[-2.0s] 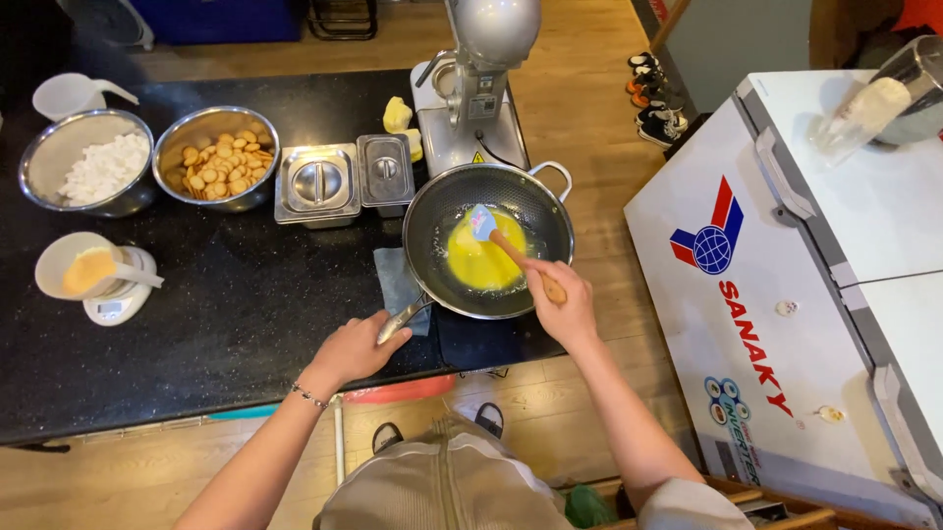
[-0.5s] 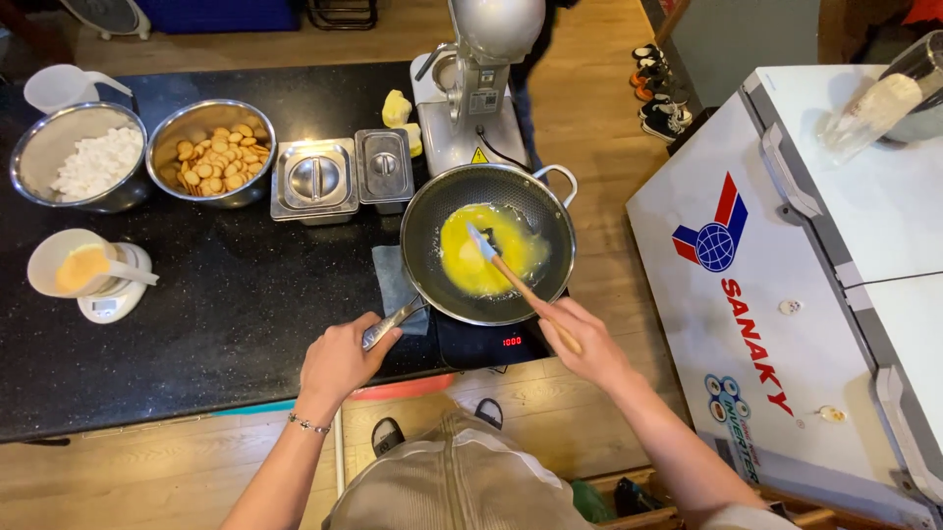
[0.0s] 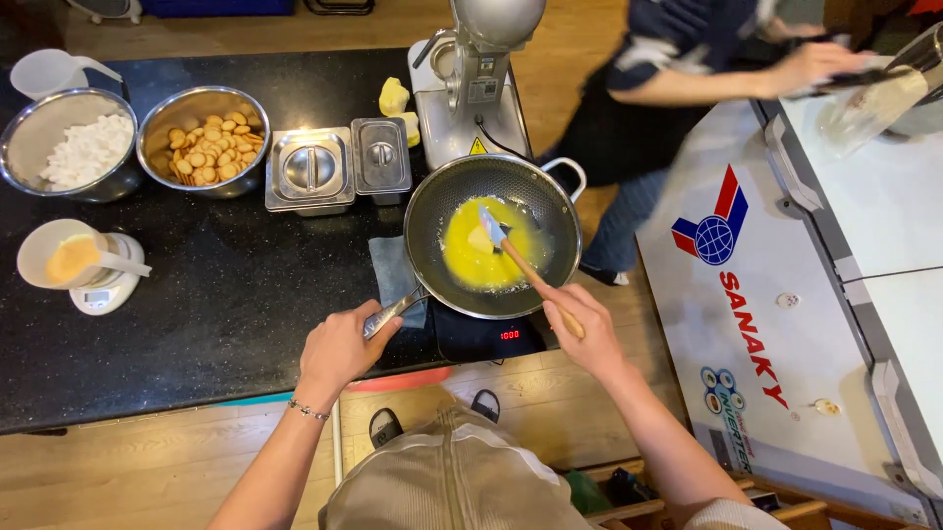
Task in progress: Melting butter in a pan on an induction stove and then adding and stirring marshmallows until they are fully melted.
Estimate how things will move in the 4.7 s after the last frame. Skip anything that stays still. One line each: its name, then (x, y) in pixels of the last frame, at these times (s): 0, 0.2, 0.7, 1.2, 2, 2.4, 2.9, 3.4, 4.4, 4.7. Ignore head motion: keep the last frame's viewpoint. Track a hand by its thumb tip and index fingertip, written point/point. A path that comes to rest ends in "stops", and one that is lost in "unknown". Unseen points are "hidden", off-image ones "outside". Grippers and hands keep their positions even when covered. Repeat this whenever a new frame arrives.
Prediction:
blue silicone spatula with wooden handle: (526, 269) (538, 274) (546, 288) (543, 285) (522, 270) (555, 255) (546, 277) (523, 277) (550, 296) (534, 294)
left hand: (396, 325)/(382, 325) (397, 326)/(384, 328) (402, 328)/(388, 309) (405, 343)/(393, 343) (414, 351)/(412, 333) (392, 328)/(372, 312) (395, 326)/(378, 321) (397, 325)/(379, 320) (388, 333)/(373, 327) (387, 332)/(374, 326)
right hand: (545, 305)/(535, 288) (558, 310)/(547, 294) (569, 322)/(554, 312) (563, 313)/(549, 304) (540, 307)/(528, 298) (579, 283)/(570, 274) (566, 315)/(552, 306) (539, 315)/(526, 309) (567, 327)/(554, 326) (555, 322)/(543, 322)

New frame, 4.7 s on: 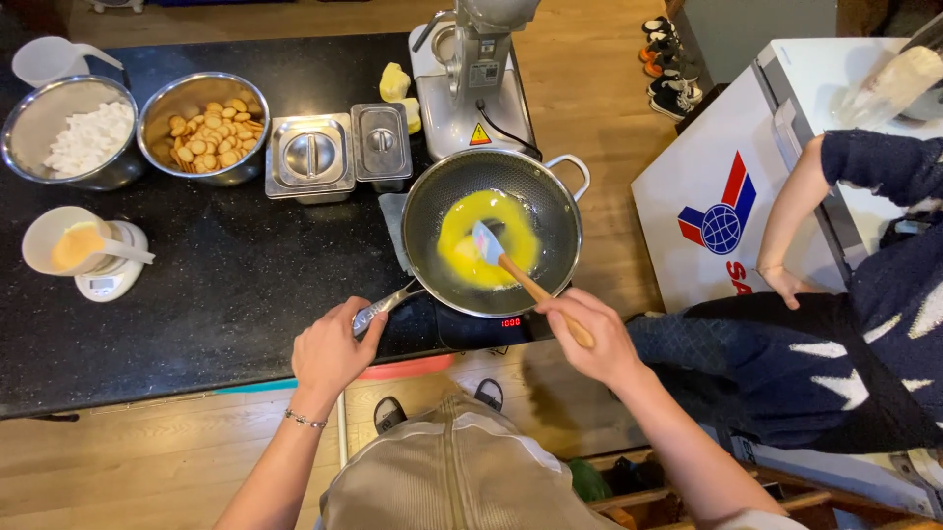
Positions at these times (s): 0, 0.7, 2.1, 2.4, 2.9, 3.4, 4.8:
right hand: (550, 310)/(538, 310) (543, 300)/(535, 298) (550, 312)/(540, 315) (538, 300)/(529, 300) (536, 301)/(529, 300) (536, 304)/(530, 306) (559, 330)/(548, 327)

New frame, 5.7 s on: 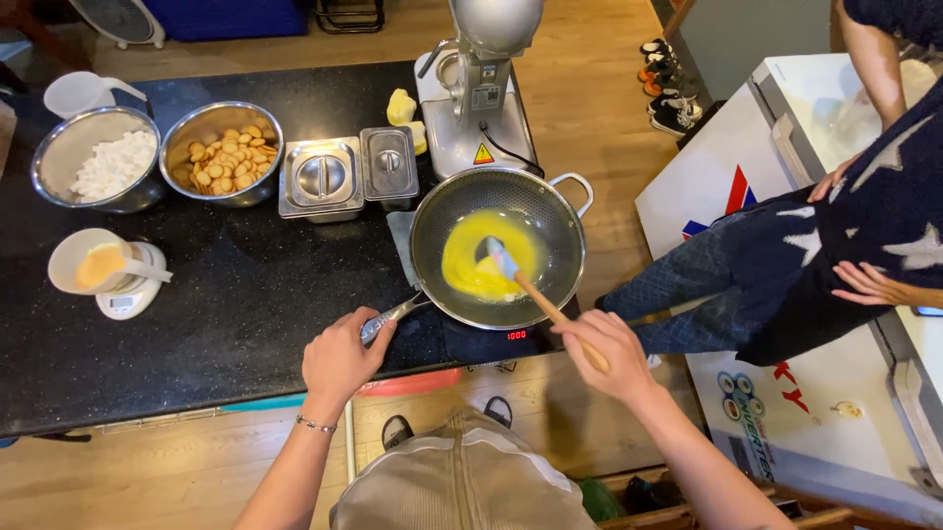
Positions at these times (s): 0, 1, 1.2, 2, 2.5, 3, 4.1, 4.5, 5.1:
blue silicone spatula with wooden handle: (544, 302) (550, 296) (531, 281) (553, 284) (550, 281) (547, 282) (532, 271) (539, 282) (553, 300)
right hand: (564, 335)/(554, 332) (558, 320)/(550, 321) (542, 312)/(537, 311) (560, 318)/(553, 313) (557, 312)/(549, 307) (554, 313)/(548, 309) (548, 304)/(539, 301) (560, 304)/(548, 303) (574, 329)/(562, 326)

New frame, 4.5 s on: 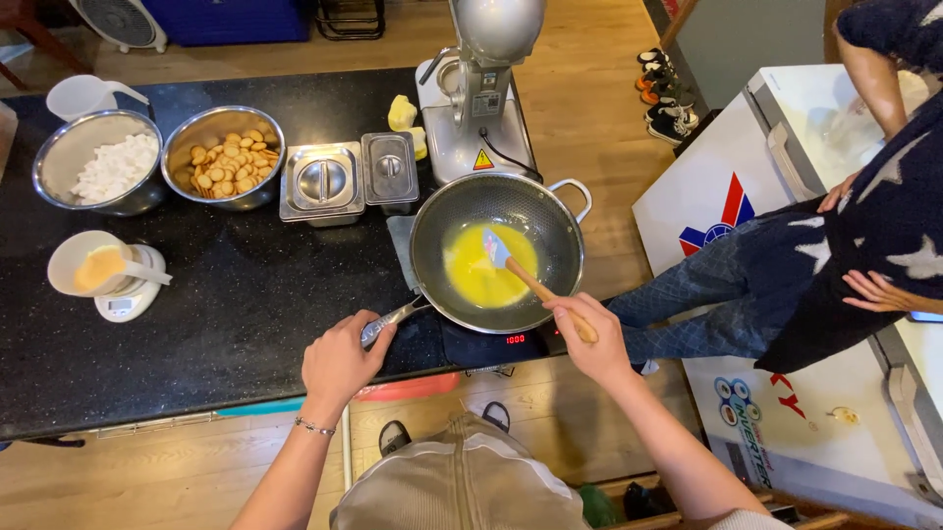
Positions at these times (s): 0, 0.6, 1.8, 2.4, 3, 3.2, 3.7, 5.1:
blue silicone spatula with wooden handle: (536, 286) (549, 304) (541, 303) (544, 287) (528, 296) (546, 290) (543, 286) (534, 300)
right hand: (557, 308)/(545, 307) (571, 333)/(559, 329) (555, 328)/(554, 335) (550, 314)/(545, 319) (543, 321)/(538, 327) (553, 313)/(549, 321) (552, 311)/(544, 316) (550, 330)/(538, 312)

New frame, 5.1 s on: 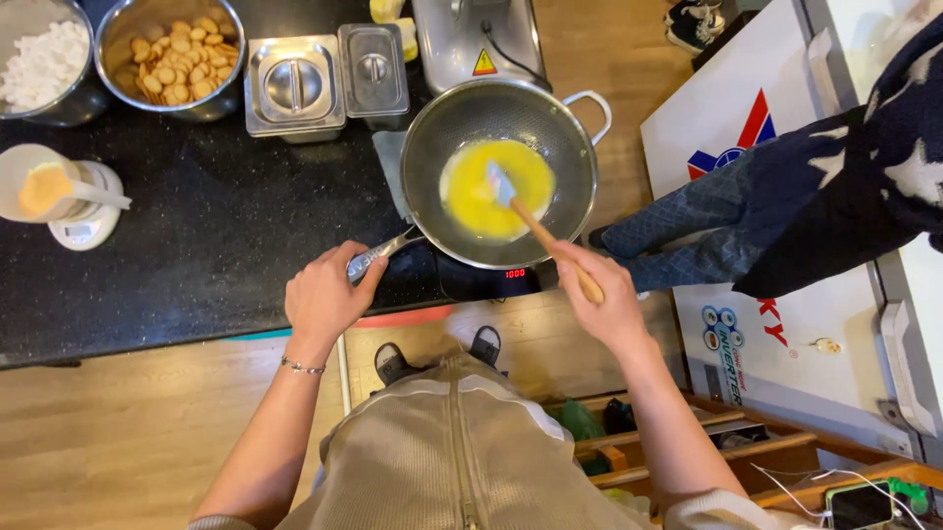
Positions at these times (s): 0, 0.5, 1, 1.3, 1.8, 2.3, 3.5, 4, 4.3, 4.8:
blue silicone spatula with wooden handle: (541, 233) (546, 243) (553, 238) (531, 228) (534, 232) (545, 232) (561, 226) (544, 227) (557, 244) (544, 229)
right hand: (557, 265)/(545, 246) (568, 267)/(554, 253) (571, 263)/(556, 250) (550, 254)/(536, 241) (554, 253)/(541, 247) (562, 258)/(551, 250) (588, 248)/(567, 247) (551, 262)/(540, 257) (569, 276)/(558, 273) (550, 261)/(541, 259)

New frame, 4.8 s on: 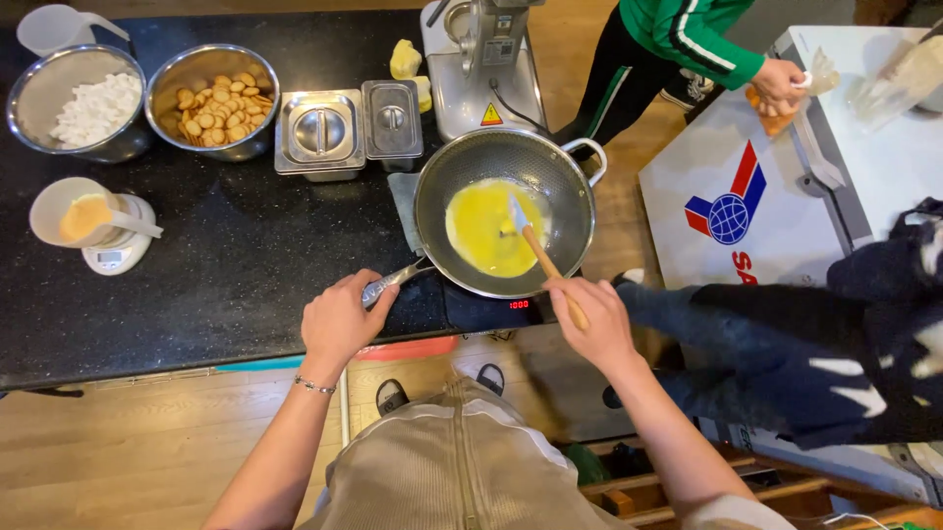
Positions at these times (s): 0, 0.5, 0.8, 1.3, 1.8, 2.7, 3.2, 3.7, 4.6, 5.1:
blue silicone spatula with wooden handle: (547, 262) (540, 269) (540, 279) (554, 269) (550, 268) (546, 259) (558, 261) (566, 267) (531, 245) (552, 227)
left hand: (394, 292)/(380, 285) (394, 293)/(380, 285) (394, 293)/(380, 286) (395, 292)/(381, 286) (394, 292)/(381, 285) (397, 293)/(382, 287) (397, 294)/(382, 289) (449, 323)/(443, 311) (512, 366)/(501, 348) (522, 363)/(513, 345)
right hand: (553, 292)/(544, 290) (558, 302)/(543, 301) (554, 312)/(543, 312) (564, 303)/(552, 300) (566, 300)/(553, 301) (562, 292)/(551, 290) (571, 283)/(559, 281) (580, 275)/(582, 278) (538, 255)/(540, 255) (554, 237)/(556, 241)

